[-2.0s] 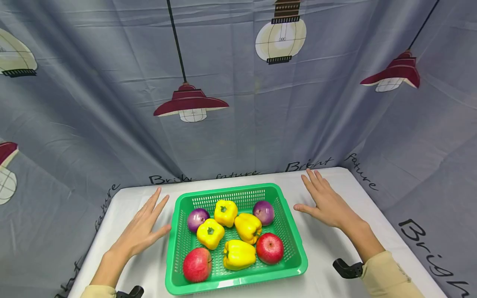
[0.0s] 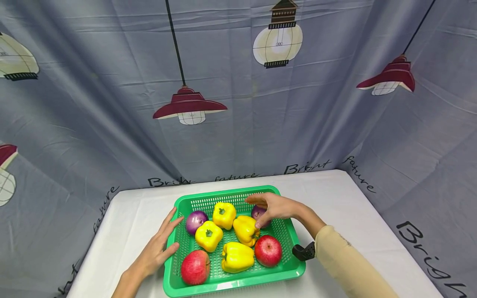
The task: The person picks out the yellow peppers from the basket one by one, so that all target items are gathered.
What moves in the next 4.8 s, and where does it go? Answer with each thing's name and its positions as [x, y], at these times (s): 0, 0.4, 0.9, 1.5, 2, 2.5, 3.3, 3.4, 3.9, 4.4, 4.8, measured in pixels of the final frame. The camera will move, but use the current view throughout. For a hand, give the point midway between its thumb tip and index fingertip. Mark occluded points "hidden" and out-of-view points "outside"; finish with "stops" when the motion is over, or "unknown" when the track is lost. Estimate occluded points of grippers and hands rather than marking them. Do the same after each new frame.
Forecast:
yellow bell pepper: [247, 229] [247, 229] [247, 229] [245, 230] [244, 231] [245, 230] [247, 225] [247, 224] [250, 215] [257, 207] [263, 203]
right hand: [255, 212] [249, 216] [245, 221] [244, 230] [243, 232] [246, 231] [248, 224] [248, 222] [253, 211] [260, 203] [268, 199]

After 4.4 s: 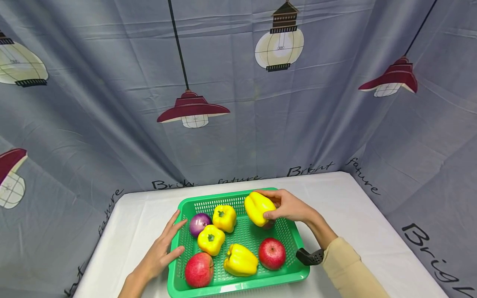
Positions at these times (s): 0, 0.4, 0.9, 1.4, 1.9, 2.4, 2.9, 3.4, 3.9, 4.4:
yellow bell pepper: [260, 209] [266, 204] [283, 202] [298, 204] [309, 208] [308, 214] [304, 220] stops
right hand: [263, 205] [271, 201] [289, 199] [306, 201] [317, 205] [316, 210] [310, 216] [311, 216] [314, 215] [323, 209]

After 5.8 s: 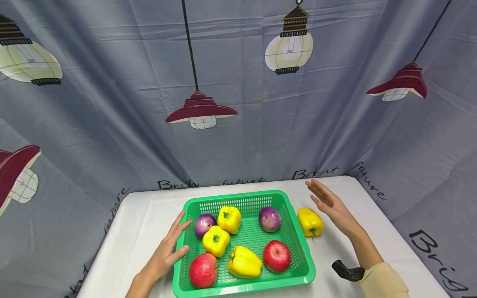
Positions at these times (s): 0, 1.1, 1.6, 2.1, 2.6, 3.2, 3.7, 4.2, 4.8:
yellow bell pepper: [230, 219] [230, 219] [230, 219] [230, 219] [230, 219] [227, 220] [226, 220] [226, 218] [228, 208]
right hand: [317, 191] [274, 192] [256, 201] [246, 208] [238, 219] [234, 221] [231, 219] [231, 215] [236, 205]

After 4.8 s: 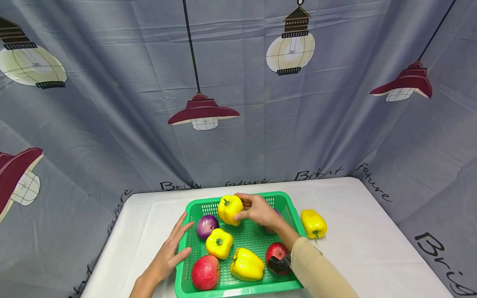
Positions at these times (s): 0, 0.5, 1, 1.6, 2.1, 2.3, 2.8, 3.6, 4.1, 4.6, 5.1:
yellow bell pepper: [230, 209] [240, 201] [256, 197] [276, 197] [295, 197] [303, 199] [320, 201] [346, 215] [346, 229] [339, 225] [330, 222]
right hand: [238, 206] [249, 197] [266, 193] [287, 194] [308, 195] [316, 197] [334, 201] [361, 216] [362, 228] [352, 221] [339, 216]

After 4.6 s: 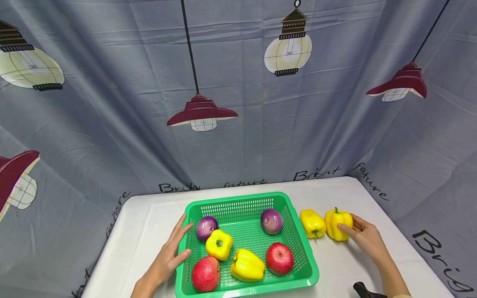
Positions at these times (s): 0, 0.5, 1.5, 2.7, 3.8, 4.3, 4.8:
right hand: [351, 220] [337, 215] [351, 218] [335, 203] [281, 201] [262, 205] [248, 219]

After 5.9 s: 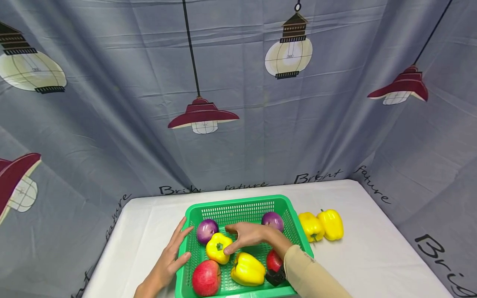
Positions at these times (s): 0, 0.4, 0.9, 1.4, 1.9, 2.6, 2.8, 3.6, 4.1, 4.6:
yellow bell pepper: [220, 248] [220, 249] [219, 248] [225, 238] [233, 226] [246, 217] [253, 215] [288, 214] [308, 222] [322, 228]
right hand: [228, 240] [224, 252] [224, 250] [230, 242] [236, 227] [249, 218] [256, 216] [295, 212] [316, 220] [333, 228]

